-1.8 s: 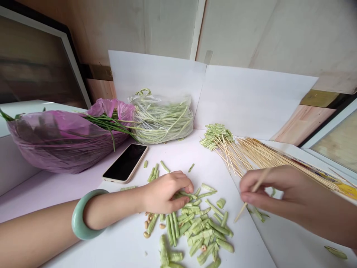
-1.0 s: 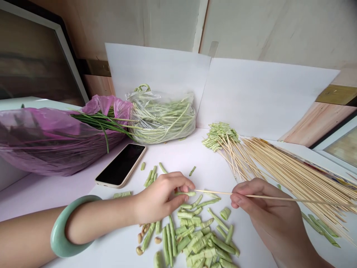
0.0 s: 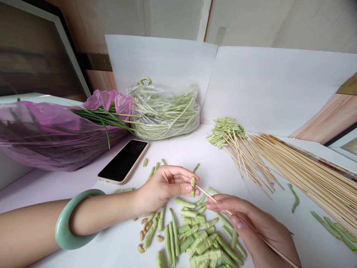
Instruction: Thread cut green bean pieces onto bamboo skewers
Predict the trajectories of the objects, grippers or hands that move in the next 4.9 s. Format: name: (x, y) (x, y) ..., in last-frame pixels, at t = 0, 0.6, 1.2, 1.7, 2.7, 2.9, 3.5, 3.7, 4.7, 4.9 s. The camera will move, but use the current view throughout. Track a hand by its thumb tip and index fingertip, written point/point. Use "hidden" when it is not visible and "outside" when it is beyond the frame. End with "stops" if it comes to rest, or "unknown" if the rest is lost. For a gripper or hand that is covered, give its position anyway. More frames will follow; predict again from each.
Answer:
bamboo skewer: (245, 223) (245, 233) (244, 235) (244, 215) (232, 228) (232, 228) (254, 215) (260, 214) (256, 214) (255, 214)
knobbly green bean piece: (193, 186) (194, 191) (194, 196) (188, 183) (194, 199) (196, 199) (209, 186) (214, 182) (212, 185) (211, 186)
left hand: (198, 191)/(198, 181) (197, 197)/(199, 185) (199, 208)/(200, 192) (193, 182)/(182, 170) (200, 210)/(193, 182) (202, 211)/(198, 182) (193, 188)/(192, 174) (187, 206)/(196, 199) (195, 175)/(192, 179) (195, 175)/(193, 180)
right hand: (230, 214)/(215, 209) (229, 220)/(215, 220) (226, 224)/(213, 234) (228, 207)/(223, 211) (224, 225)/(216, 227) (222, 222)/(214, 226) (232, 205)/(227, 204) (236, 198)/(233, 197) (233, 202)/(230, 203) (233, 202)/(230, 206)

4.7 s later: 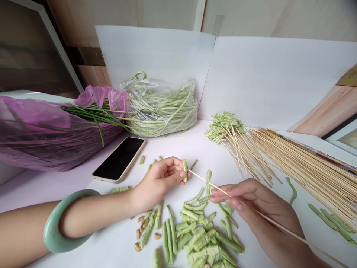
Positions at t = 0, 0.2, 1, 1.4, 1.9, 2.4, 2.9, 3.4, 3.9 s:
bamboo skewer: (254, 210) (253, 210) (252, 210) (251, 213) (252, 215) (244, 223) (241, 219) (273, 194) (270, 195)
knobbly green bean piece: (209, 182) (208, 183) (208, 184) (207, 188) (207, 190) (200, 200) (197, 196) (231, 177) (227, 179)
thick green bean piece: (185, 170) (186, 170) (186, 173) (187, 176) (188, 180) (194, 194) (192, 192) (225, 174) (221, 177)
left hand: (191, 171)/(188, 176) (191, 171)/(190, 176) (190, 174)/(192, 176) (191, 180)/(192, 179) (193, 183)/(193, 182) (200, 204)/(198, 199) (198, 202)/(197, 195) (171, 224)/(165, 220) (180, 222)/(177, 224)
right hand: (231, 198)/(227, 199) (231, 198)/(227, 202) (229, 198)/(226, 202) (228, 205)/(227, 207) (230, 206)/(229, 211) (228, 215)/(226, 223) (223, 209)/(221, 217) (268, 188)/(263, 184) (260, 188)/(255, 187)

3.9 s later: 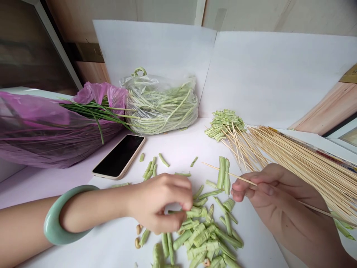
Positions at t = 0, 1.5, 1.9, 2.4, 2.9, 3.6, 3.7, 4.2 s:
bamboo skewer: (271, 190) (253, 205) (253, 206) (252, 208) (252, 206) (247, 214) (246, 215) (238, 219)
knobbly green bean piece: (227, 175) (210, 185) (209, 185) (207, 187) (207, 183) (205, 191) (204, 192) (200, 198)
thick green bean piece: (221, 173) (205, 183) (204, 183) (202, 185) (202, 181) (201, 188) (200, 190) (195, 195)
long thin green bean piece: hidden (186, 170) (186, 172) (188, 174) (187, 169) (186, 176) (187, 178) (191, 185)
left hand: (180, 217)/(177, 219) (189, 171)/(189, 177) (191, 174)/(190, 178) (192, 174)/(193, 178) (190, 172)/(188, 168) (191, 184)/(185, 177) (191, 185)/(186, 178) (195, 196)/(188, 188)
right hand: (261, 183)/(255, 183) (234, 195)/(232, 199) (233, 198)/(230, 200) (230, 200)/(229, 205) (230, 199)/(227, 202) (233, 205)/(229, 211) (233, 209)/(232, 219) (230, 211)/(230, 222)

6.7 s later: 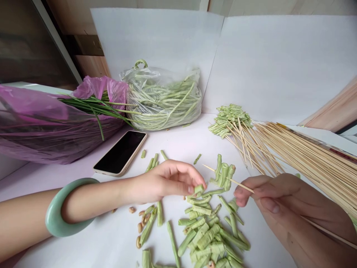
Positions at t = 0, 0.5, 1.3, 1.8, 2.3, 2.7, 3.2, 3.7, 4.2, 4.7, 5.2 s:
bamboo skewer: (272, 202) (269, 211) (264, 217) (263, 219) (289, 198) (286, 199) (283, 200) (272, 208) (271, 210) (270, 212) (269, 213)
knobbly green bean piece: (229, 178) (221, 188) (217, 193) (211, 196) (236, 175) (233, 178) (231, 179) (221, 184) (219, 184) (218, 184) (217, 187)
thick green bean piece: (223, 176) (215, 185) (211, 189) (205, 193) (230, 172) (227, 175) (225, 175) (215, 181) (213, 181) (213, 182) (211, 184)
long thin green bean piece: (218, 168) (210, 178) (206, 183) (199, 186) (225, 165) (221, 168) (220, 169) (210, 175) (208, 175) (208, 175) (207, 179)
medium green bean piece: (197, 189) (192, 175) (192, 179) (195, 187) (218, 168) (215, 170) (214, 171) (205, 177) (204, 177) (204, 178) (202, 179)
short green bean piece: hidden hidden hidden hidden hidden (184, 224) (194, 174) (191, 169) (192, 170) (193, 170) (193, 174)
left hand: (201, 195)/(208, 192) (197, 176)/(196, 167) (196, 185)/(193, 172) (200, 194)/(191, 172) (190, 197)/(191, 194) (182, 229)/(183, 229) (191, 179)/(200, 173) (194, 169)/(195, 170) (194, 170)/(196, 171) (194, 171)/(197, 172) (196, 174)/(196, 174)
right hand: (259, 199)/(260, 198) (251, 203)/(252, 211) (248, 213)/(250, 221) (238, 207)/(240, 220) (274, 188)/(271, 189) (264, 189)/(263, 188) (263, 189)/(260, 190) (251, 197)/(249, 203) (245, 200)/(248, 206) (245, 200)/(246, 206) (245, 205)/(245, 209)

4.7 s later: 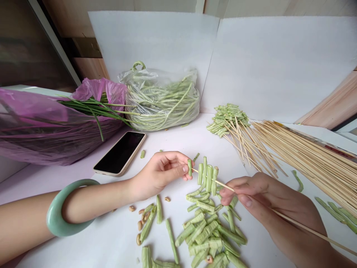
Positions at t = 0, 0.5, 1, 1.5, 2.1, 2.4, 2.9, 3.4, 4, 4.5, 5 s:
bamboo skewer: (262, 205) (261, 206) (260, 208) (260, 207) (260, 195) (259, 183) (259, 186) (257, 187) (257, 185) (260, 183) (258, 182)
knobbly green bean piece: (214, 181) (213, 183) (212, 186) (213, 186) (206, 175) (202, 170) (203, 173) (201, 166) (202, 169) (204, 171) (204, 172)
thick green bean piece: (209, 179) (208, 181) (207, 183) (207, 183) (202, 174) (198, 167) (198, 170) (197, 163) (198, 166) (199, 168) (199, 169)
long thin green bean piece: (204, 173) (203, 176) (203, 177) (203, 178) (198, 169) (194, 164) (194, 167) (194, 160) (194, 162) (195, 166) (195, 168)
medium green bean piece: (200, 175) (199, 176) (198, 178) (198, 180) (193, 170) (190, 167) (190, 170) (190, 160) (190, 164) (191, 167) (191, 168)
short green bean piece: (190, 167) (190, 171) (190, 173) (190, 174) (187, 166) (183, 164) (183, 166) (184, 156) (184, 159) (184, 163) (185, 164)
left hand: (191, 168)/(194, 170) (193, 172)/(193, 172) (192, 174)/(191, 172) (193, 176)/(192, 175) (190, 165)/(189, 167) (189, 163)/(184, 165) (188, 165)/(184, 166) (185, 155)/(184, 152) (186, 162)/(183, 156) (187, 166)/(183, 162) (187, 168)/(183, 164)
right hand: (239, 195)/(240, 201) (239, 199)/(238, 203) (236, 198)/(237, 203) (238, 198)/(237, 203) (241, 189)/(240, 188) (264, 169)/(251, 180) (257, 171)/(251, 183) (256, 172)/(244, 180) (253, 169)/(248, 179) (250, 165)/(248, 175) (245, 164)/(242, 177)

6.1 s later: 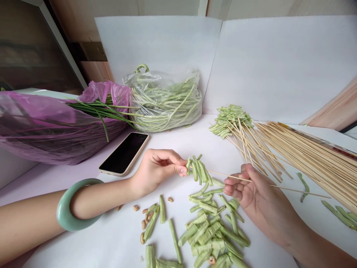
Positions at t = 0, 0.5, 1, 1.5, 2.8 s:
medium green bean piece: (194, 170) (194, 171) (195, 172) (195, 172) (194, 163)
left hand: (188, 170)/(187, 171) (190, 171)/(186, 170) (190, 172)/(187, 172) (192, 171)/(187, 174) (191, 165)/(189, 162)

